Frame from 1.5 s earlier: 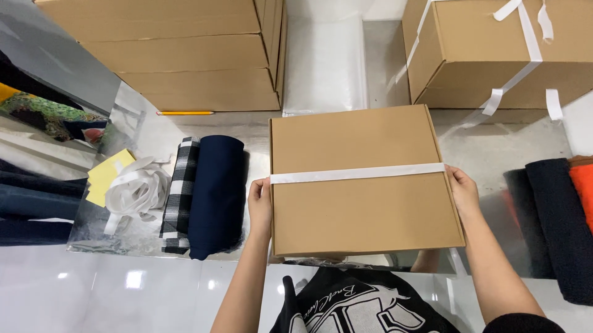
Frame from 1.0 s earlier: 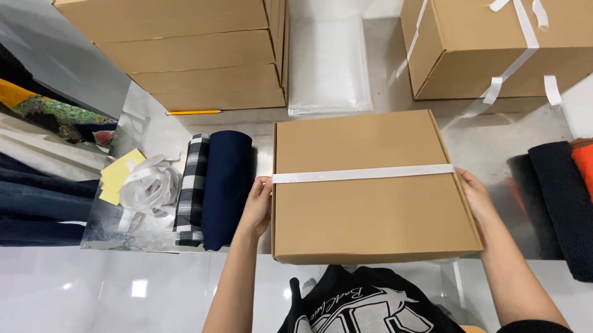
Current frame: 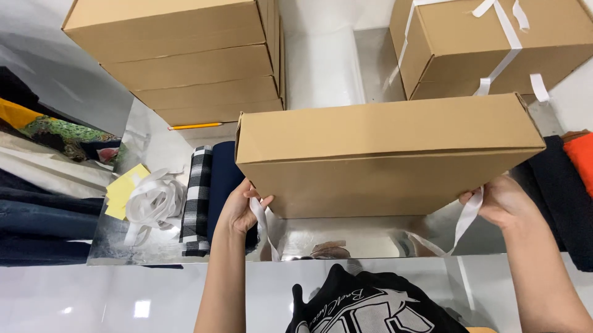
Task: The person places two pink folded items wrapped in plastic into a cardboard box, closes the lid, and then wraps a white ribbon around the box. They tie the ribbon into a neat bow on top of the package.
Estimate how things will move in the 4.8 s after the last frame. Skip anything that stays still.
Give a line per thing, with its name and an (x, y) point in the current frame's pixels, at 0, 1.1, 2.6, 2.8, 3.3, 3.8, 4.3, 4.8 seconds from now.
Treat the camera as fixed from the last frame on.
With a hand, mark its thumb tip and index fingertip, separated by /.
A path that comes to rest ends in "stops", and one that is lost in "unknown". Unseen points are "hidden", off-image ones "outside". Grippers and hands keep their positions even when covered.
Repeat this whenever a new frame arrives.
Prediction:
brown cardboard box: (382, 157) (376, 179) stops
white ribbon: (468, 215) (394, 251) (368, 231) (369, 231) (360, 239) (363, 230) (355, 230) (355, 231)
left hand: (257, 177)/(260, 171) (288, 230)/(294, 222) (366, 232)/(361, 234) (366, 238)/(362, 231) (355, 241)/(364, 231) (344, 233)/(351, 226) (319, 248)/(330, 248) (323, 233)/(332, 229)
right hand: (467, 178)/(484, 178) (411, 223)/(404, 221) (382, 242)/(381, 238) (385, 243)/(381, 237) (389, 265)/(377, 265) (379, 244)/(378, 244) (369, 233)/(376, 238) (369, 223)/(370, 230)

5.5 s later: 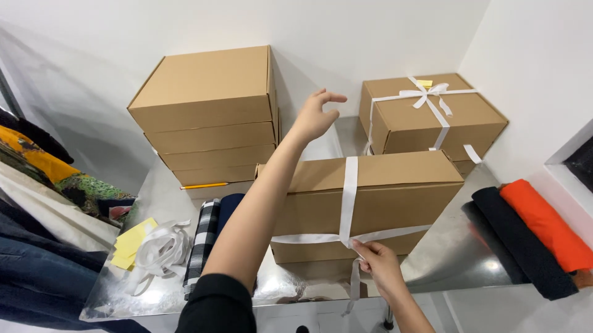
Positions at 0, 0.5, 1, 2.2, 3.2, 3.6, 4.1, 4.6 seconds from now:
brown cardboard box: (357, 205) (357, 205) (357, 205) (357, 205) (364, 203) (364, 217) (356, 214) (340, 245)
white ribbon: (347, 238) (345, 244) (356, 241) (345, 228) (350, 234) (349, 246) (338, 249) (288, 280)
left hand: (329, 114)/(347, 100) (339, 248)/(336, 229) (354, 239)/(354, 237) (344, 167)/(333, 169) (371, 212)/(352, 162) (359, 220)/(355, 173) (344, 211)/(336, 167) (270, 252)/(286, 182)
right hand: (354, 241)/(353, 251) (352, 244)/(355, 253) (353, 248)/(354, 254) (342, 242)/(342, 248) (345, 245)/(344, 247) (345, 266)/(343, 266) (343, 298)/(339, 296) (343, 276)/(336, 277)

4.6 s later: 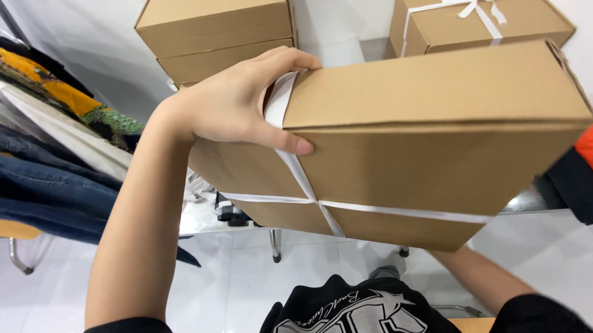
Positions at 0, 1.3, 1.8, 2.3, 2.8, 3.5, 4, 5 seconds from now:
brown cardboard box: (380, 148) (379, 175) (381, 168) (379, 154) stops
white ribbon: (315, 201) (360, 139) (365, 145) (363, 141) (370, 145) (372, 140) (371, 145) (370, 148)
left hand: (305, 150)/(319, 77) (350, 214)/(370, 171) (367, 207)/(385, 199) (379, 206)/(382, 188) (365, 186)/(359, 163) (367, 179)/(358, 170) (375, 151)/(372, 149) (370, 152)/(362, 148)
right hand: (367, 203)/(360, 205) (383, 91)/(379, 94) (380, 92)/(372, 78) (384, 126)/(382, 117) (385, 189)/(384, 182) (409, 197)/(403, 192) (383, 141)/(381, 135) (372, 105)/(368, 102)

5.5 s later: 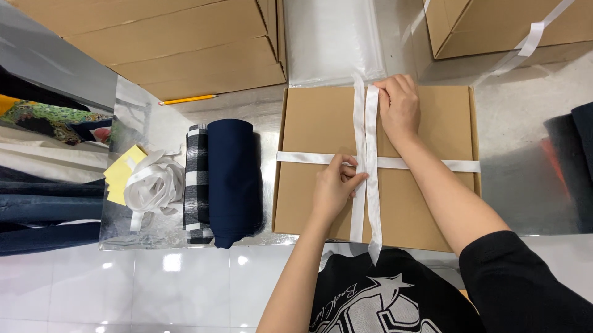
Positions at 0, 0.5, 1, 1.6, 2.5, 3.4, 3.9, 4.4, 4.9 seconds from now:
left hand: (364, 177)/(354, 169) (366, 181)/(357, 178) (362, 173)/(363, 169) (365, 178)/(363, 165) (363, 174)/(356, 161) (359, 174)/(354, 175) (357, 173)/(352, 171) (383, 193)/(370, 174) (372, 186)/(365, 186)
right hand: (380, 89)/(377, 88) (382, 87)/(375, 84) (366, 181)/(364, 177) (369, 218)/(370, 214) (371, 224)/(370, 218) (374, 114)/(375, 119) (372, 106)/(370, 108) (371, 135)/(370, 138) (389, 173)/(379, 160)

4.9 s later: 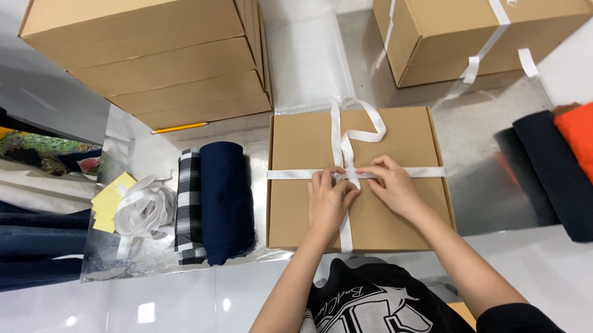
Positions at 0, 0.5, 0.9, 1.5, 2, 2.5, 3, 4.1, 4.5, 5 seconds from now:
white ribbon: (348, 172) (350, 175) (349, 182) (349, 184) (350, 189) (348, 187) (349, 188) (352, 173) stops
left hand: (358, 193)/(351, 193) (358, 198)/(352, 197) (348, 218)/(335, 193) (346, 219)/(335, 196) (350, 216)/(350, 189) (346, 227)/(352, 213) (325, 207)/(327, 203) (322, 169)/(319, 165) (343, 162)/(332, 154) (347, 114)/(327, 103)
right hand: (371, 182)/(361, 171) (359, 199)/(354, 185) (364, 240)/(357, 239) (358, 280)/(355, 280) (376, 243)/(365, 247) (355, 187)/(352, 175) (355, 217)/(343, 210) (349, 194)/(339, 187) (348, 194)/(341, 191) (340, 131)/(342, 127)

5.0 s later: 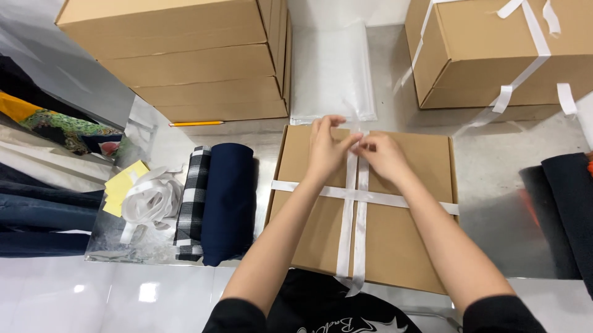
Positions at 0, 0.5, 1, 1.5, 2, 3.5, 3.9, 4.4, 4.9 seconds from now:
white ribbon: (356, 194) (356, 192) (357, 189) (356, 189) (358, 189) (366, 198) (368, 204) stops
left hand: (362, 136)/(343, 122) (365, 213)/(354, 206) (373, 202)/(360, 202) (371, 211)/(353, 200) (371, 199)/(370, 204) (346, 196)/(341, 197) (344, 211)/(366, 207) (338, 209)/(366, 201) (345, 210)/(367, 207)
right hand: (352, 151)/(355, 147) (351, 143)/(356, 146) (354, 141)/(355, 142) (355, 139)/(356, 140) (354, 136)/(355, 136) (434, 203)/(426, 206) (426, 210)/(419, 216) (466, 237)/(464, 250) (390, 220)/(396, 218)

